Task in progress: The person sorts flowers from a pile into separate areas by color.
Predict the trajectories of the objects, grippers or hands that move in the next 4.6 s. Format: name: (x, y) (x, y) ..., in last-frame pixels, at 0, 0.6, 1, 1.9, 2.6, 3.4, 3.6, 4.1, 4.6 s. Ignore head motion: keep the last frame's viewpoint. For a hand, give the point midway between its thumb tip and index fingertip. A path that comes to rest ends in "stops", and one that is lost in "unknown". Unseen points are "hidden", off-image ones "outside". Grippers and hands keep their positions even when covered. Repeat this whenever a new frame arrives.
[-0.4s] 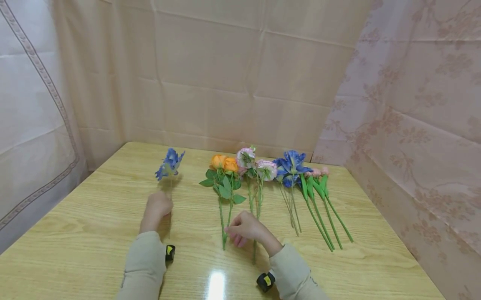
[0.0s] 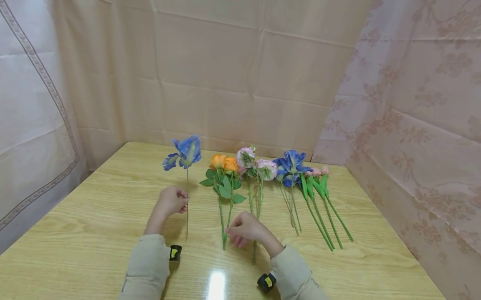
blue iris flower: (186, 156) (217, 149) (224, 151) (225, 155) (244, 147) (289, 144) (290, 149) (288, 157) (286, 158)
left hand: (189, 201) (219, 204) (228, 208) (229, 211) (232, 212) (232, 214) stops
right hand: (228, 233) (222, 232) (223, 232) (227, 233) (244, 219) (279, 201) (282, 203) (282, 206) (281, 208)

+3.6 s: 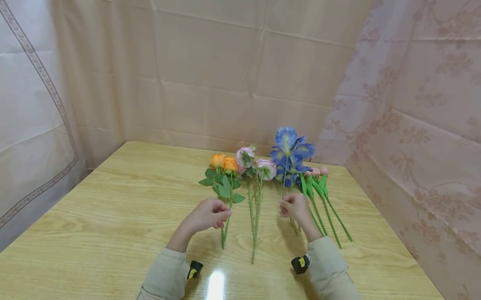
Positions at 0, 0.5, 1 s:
blue iris flower: (289, 149) (288, 156) (285, 158)

